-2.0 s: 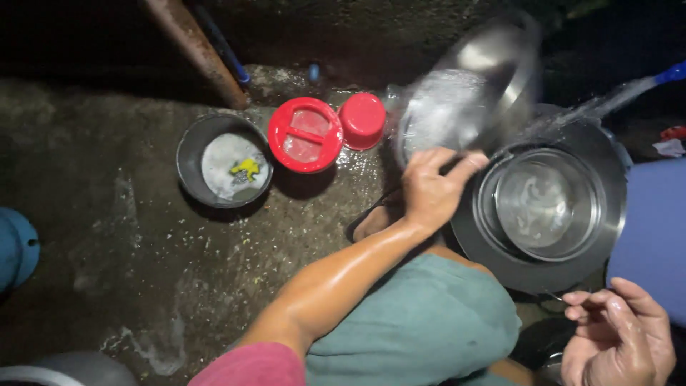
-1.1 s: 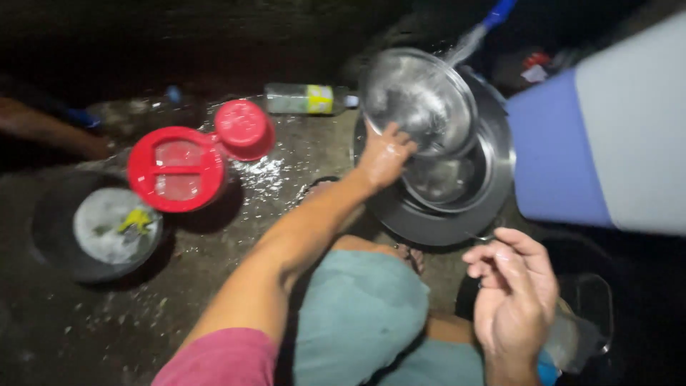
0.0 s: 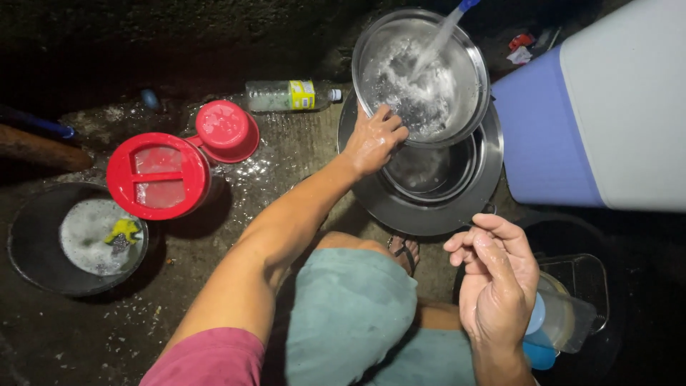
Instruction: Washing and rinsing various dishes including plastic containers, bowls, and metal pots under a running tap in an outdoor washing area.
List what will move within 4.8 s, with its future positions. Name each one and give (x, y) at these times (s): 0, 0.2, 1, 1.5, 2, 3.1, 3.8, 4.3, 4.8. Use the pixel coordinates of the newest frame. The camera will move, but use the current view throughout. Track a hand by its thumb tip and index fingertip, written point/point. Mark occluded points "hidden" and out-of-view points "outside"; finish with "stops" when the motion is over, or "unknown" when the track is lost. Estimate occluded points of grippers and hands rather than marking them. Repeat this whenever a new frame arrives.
stainless steel mixing bowl: (420, 78) (419, 78) (415, 76) (362, 85) (242, 74) (397, 87) (276, 193) (402, 115) (407, 83)
left hand: (387, 143)/(397, 135) (388, 146)/(397, 135) (390, 157)/(398, 131) (362, 163)/(353, 153) (296, 162)/(286, 158) (395, 151)/(392, 138) (282, 222)/(281, 215) (411, 178)/(406, 170) (414, 156)/(413, 140)
right hand: (482, 237)/(478, 220) (481, 237)/(475, 219) (480, 235)/(475, 216) (476, 232)/(474, 216) (473, 218)/(464, 224) (468, 230)/(466, 213) (485, 242)/(479, 226) (483, 228)/(480, 215) (487, 228)/(483, 214)

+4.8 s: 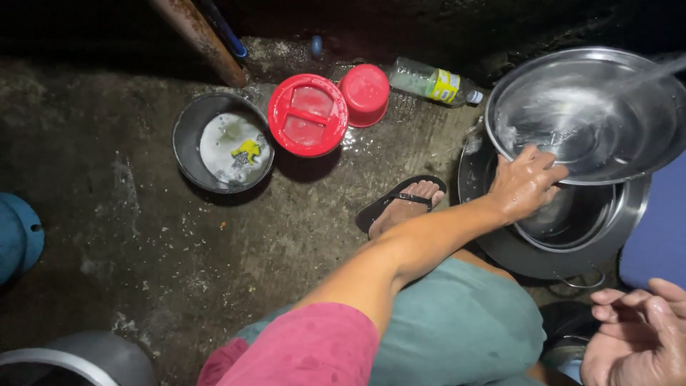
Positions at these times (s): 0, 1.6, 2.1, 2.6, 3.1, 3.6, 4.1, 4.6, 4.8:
stainless steel mixing bowl: (587, 115) (558, 127) (378, 183) (562, 143) (569, 119) (573, 114) (587, 111) (594, 110) (597, 108)
left hand: (554, 192)/(561, 175) (546, 194)/(562, 179) (407, 229)/(408, 227) (542, 204)/(551, 190) (530, 182)/(541, 175) (517, 173)/(536, 168) (523, 172)/(545, 166) (525, 169)/(543, 167) (526, 171)/(549, 166)

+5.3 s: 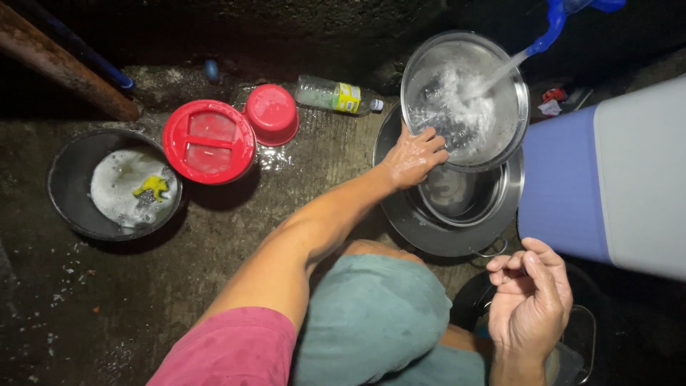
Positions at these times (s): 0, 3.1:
stainless steel mixing bowl: (464, 101) (475, 90)
left hand: (425, 160)/(440, 154) (441, 107)/(461, 104)
right hand: (532, 256)/(527, 243) (577, 306)/(578, 290)

